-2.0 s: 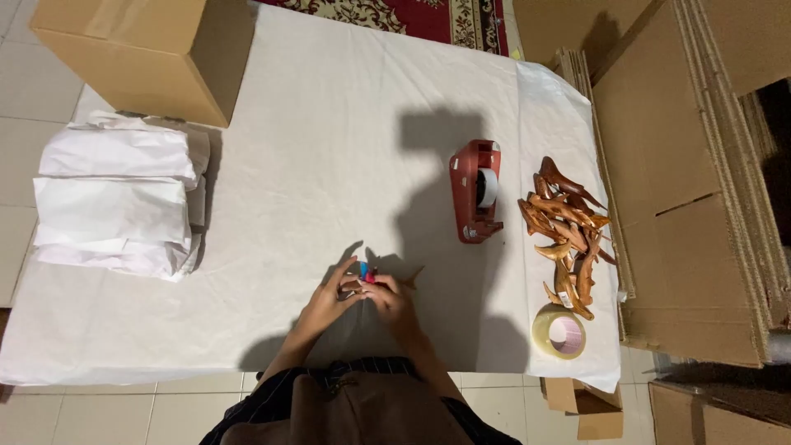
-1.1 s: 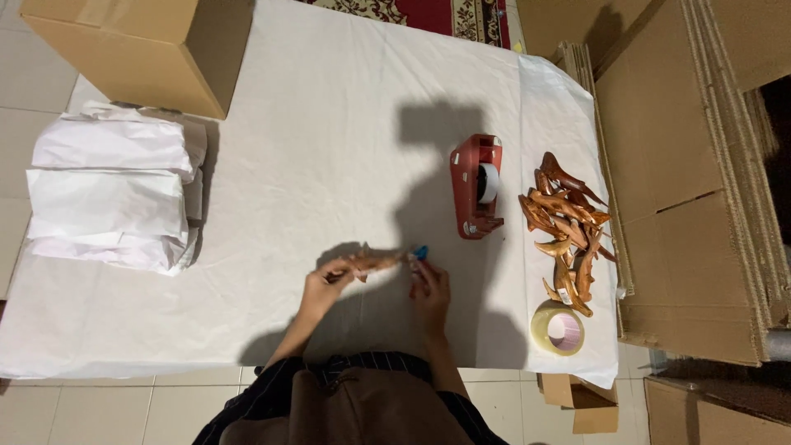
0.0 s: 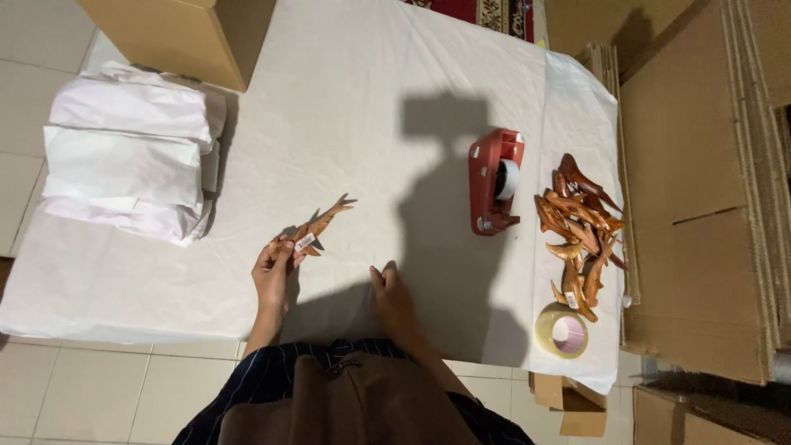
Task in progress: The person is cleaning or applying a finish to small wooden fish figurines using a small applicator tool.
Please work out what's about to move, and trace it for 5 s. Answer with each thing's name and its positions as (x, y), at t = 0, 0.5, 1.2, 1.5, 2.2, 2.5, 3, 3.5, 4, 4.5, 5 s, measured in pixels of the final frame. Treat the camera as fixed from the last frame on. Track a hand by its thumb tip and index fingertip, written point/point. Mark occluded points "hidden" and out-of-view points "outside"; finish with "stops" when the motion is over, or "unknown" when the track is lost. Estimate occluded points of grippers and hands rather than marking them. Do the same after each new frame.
wooden hammerhead shark figurine: (315, 229) (312, 230) (358, 254) (351, 257) (361, 262) (360, 257) (363, 259) (362, 253) (354, 267) (362, 262) (358, 262)
small multicoloured applicator cloth: hidden hidden (416, 279) (365, 245) (390, 269) (437, 264) (396, 277) (437, 253) (365, 271) (392, 261) (404, 260)
left hand: (291, 242)/(287, 237) (293, 246)/(289, 240) (346, 267)/(339, 244) (344, 265)/(340, 247) (349, 272)/(344, 252) (344, 270)/(339, 249) (345, 270)/(342, 249) (343, 268)/(342, 248) (346, 278)/(345, 262) (345, 275)/(344, 259) (347, 274)/(342, 255)
right hand: (379, 289)/(372, 268) (377, 292)/(371, 268) (425, 278)/(422, 270) (364, 255)/(365, 239) (387, 273)/(387, 262) (434, 262)/(436, 255) (389, 271)/(388, 269) (443, 250)/(447, 239) (361, 270)/(359, 249) (389, 274)/(385, 257) (401, 268)/(402, 258)

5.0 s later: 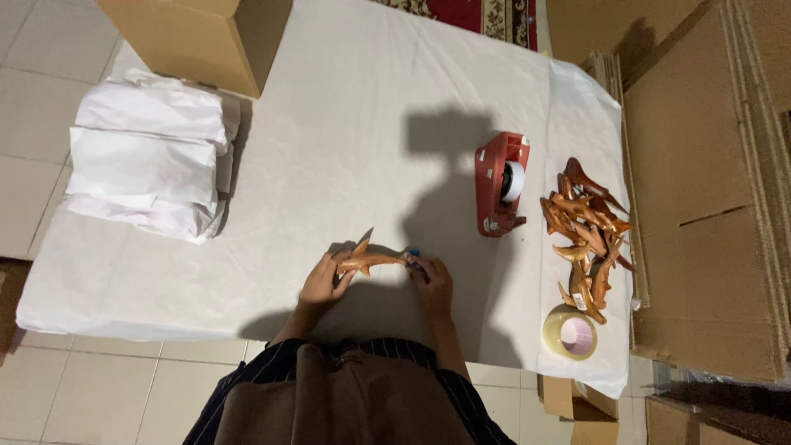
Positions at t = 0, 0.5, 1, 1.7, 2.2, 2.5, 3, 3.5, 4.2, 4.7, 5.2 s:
small multicoloured applicator cloth: (413, 260) (379, 255) (392, 266) (351, 261) (389, 257) (375, 255) (386, 270) (362, 261) (377, 261) (389, 267) (395, 267)
left hand: (356, 273)/(352, 254) (355, 272)/(349, 254) (356, 273)/(349, 254) (352, 275)/(345, 255) (356, 276)/(351, 259) (361, 279)/(358, 264) (363, 279)/(359, 263) (360, 277)/(350, 267) (369, 272)/(363, 252) (377, 275)/(375, 260) (379, 276)/(376, 262)
right hand: (409, 268)/(411, 258) (377, 268)/(377, 251) (389, 267)/(388, 250) (351, 279)/(343, 269) (388, 260)/(386, 250) (368, 270)/(370, 252) (381, 266)/(387, 258) (354, 281)/(350, 263) (373, 264)/(374, 247) (381, 262)/(386, 245) (388, 262)/(391, 262)

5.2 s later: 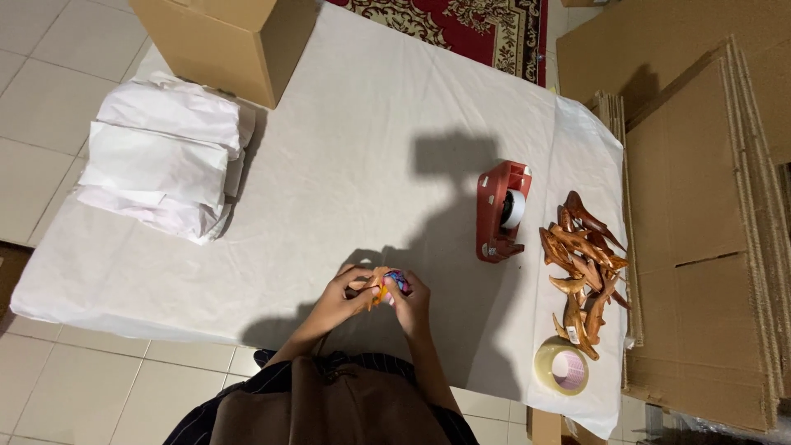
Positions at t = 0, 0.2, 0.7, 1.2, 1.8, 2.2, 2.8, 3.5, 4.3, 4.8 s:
wooden hammerhead shark figurine: (373, 286) (372, 287) (371, 282) (278, 236) (270, 196) (266, 197) (255, 193) (260, 198) (256, 204) (256, 204)
light wooden whale figurine: (572, 309) (572, 309) (572, 309) (572, 309) (572, 309) (572, 309) (572, 309) (592, 301) (398, 283) (391, 274)
small multicoloured applicator cloth: (394, 284) (395, 285) (401, 287) (424, 299) (437, 311) (440, 313) (519, 341) (466, 330) (402, 316) (422, 283)
left hand: (378, 292)/(375, 277) (378, 291)/(375, 275) (373, 293)/(367, 273) (288, 256)/(271, 229) (281, 214)/(252, 179) (264, 221)/(256, 207) (251, 221)/(242, 204) (259, 236)/(252, 224) (380, 308)/(375, 280) (377, 292)/(372, 257)
right hand: (387, 279)/(390, 279) (389, 277)/(392, 285) (406, 275)/(403, 280) (432, 285)/(424, 297) (446, 299)/(435, 301) (450, 300)/(440, 300) (526, 336)/(532, 328) (582, 310)/(595, 308) (400, 279)/(404, 281) (416, 281)/(437, 272)

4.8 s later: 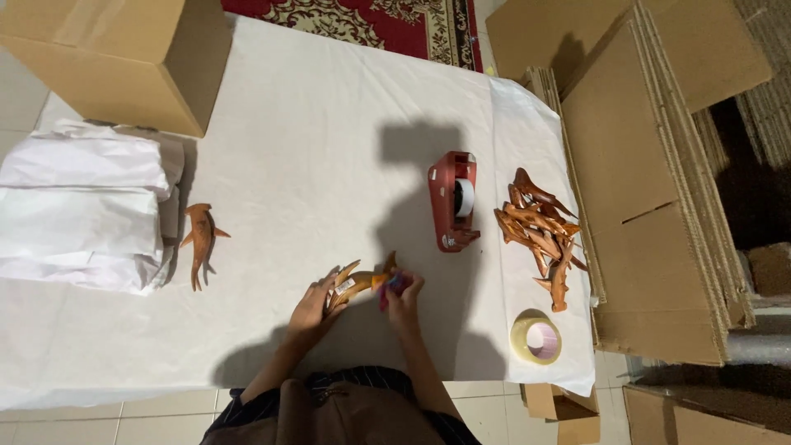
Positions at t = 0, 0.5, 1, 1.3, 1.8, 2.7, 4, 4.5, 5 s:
small multicoloured applicator cloth: (392, 286) (355, 281) (386, 271) (386, 271) (401, 267) (400, 271) (405, 279) (399, 265) (412, 266)
left hand: (347, 305)/(335, 271) (347, 306)/(341, 286) (343, 306)/(341, 285) (345, 307)/(345, 284) (344, 308)/(344, 287) (344, 306)/(341, 285) (349, 313)/(341, 287) (349, 322)/(349, 289) (346, 312)/(342, 286)
right hand: (385, 285)/(405, 271) (351, 289)/(346, 274) (390, 285)/(387, 266) (386, 278)/(381, 267) (398, 271)/(401, 263) (401, 273)/(404, 267) (400, 281)/(404, 277) (395, 268)/(399, 262) (408, 267)/(413, 263)

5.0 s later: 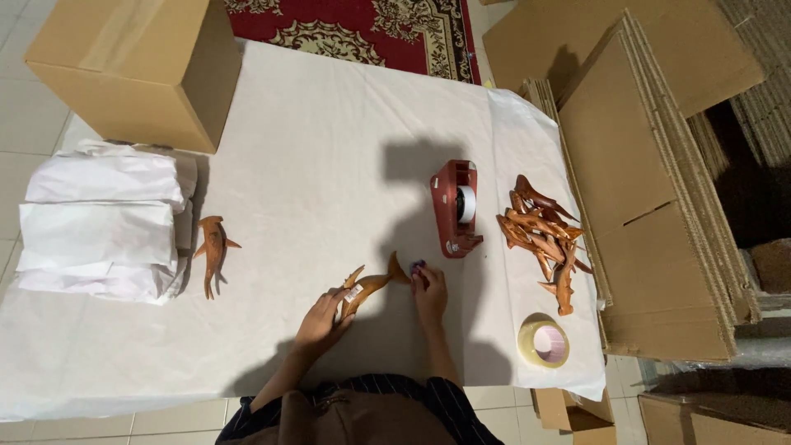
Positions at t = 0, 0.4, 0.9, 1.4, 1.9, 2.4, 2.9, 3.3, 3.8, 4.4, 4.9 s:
light wooden whale figurine: (365, 288) (353, 296) (358, 292) (358, 290) (352, 293) (357, 286) (352, 290) (354, 287) (355, 292) (324, 291) (337, 293)
small multicoloured applicator cloth: (418, 271) (348, 286) (383, 283) (380, 281) (362, 290) (376, 289) (373, 289) (343, 288) (348, 287) (374, 285) (357, 300)
left hand: (355, 316)/(350, 290) (352, 314)/(347, 292) (350, 313)/(346, 292) (349, 314)/(342, 295) (352, 313)/(343, 293) (352, 315)/(342, 295) (344, 311)/(334, 290) (343, 313)/(336, 288) (347, 313)/(340, 291) (316, 269)/(312, 262) (354, 286)/(341, 275)
right hand: (414, 272)/(419, 268) (347, 308)/(344, 292) (380, 281)/(380, 277) (379, 285)/(378, 276) (359, 296)/(356, 285) (376, 288)/(379, 276) (375, 284)/(372, 274) (342, 303)/(338, 297) (347, 303)/(339, 299) (384, 285)/(384, 276) (357, 303)/(355, 293)

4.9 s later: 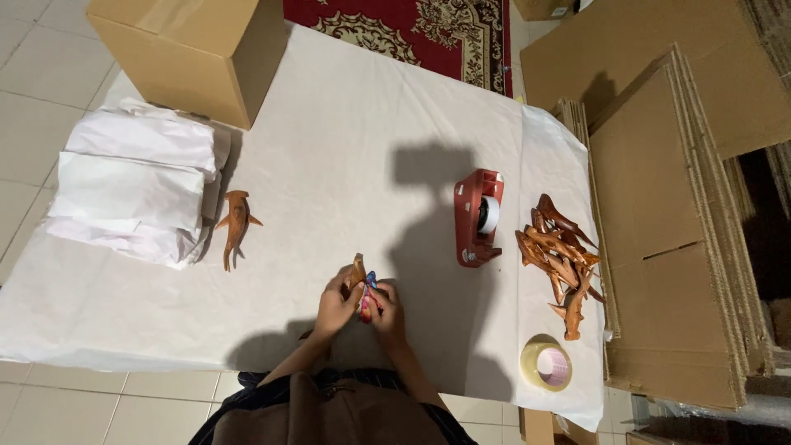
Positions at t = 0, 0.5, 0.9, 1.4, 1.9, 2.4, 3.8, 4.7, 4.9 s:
small multicoloured applicator cloth: (368, 294) (366, 300) (365, 299) (377, 294) (377, 292) (367, 302) (387, 285) (390, 277) (361, 271)
left hand: (369, 280)/(356, 267) (367, 284)/(350, 275) (365, 282)/(350, 271) (360, 283)/(351, 268) (359, 283)/(352, 269) (359, 283)/(353, 270) (353, 282)/(351, 265) (351, 281)/(353, 280) (351, 286)/(355, 294)
right hand: (367, 297)/(367, 287) (360, 313)/(361, 308) (359, 313)/(359, 309) (377, 298)/(373, 293) (379, 292)/(376, 284) (361, 304)/(371, 291) (391, 286)/(391, 287) (394, 281)/(398, 272) (365, 273)/(358, 264)

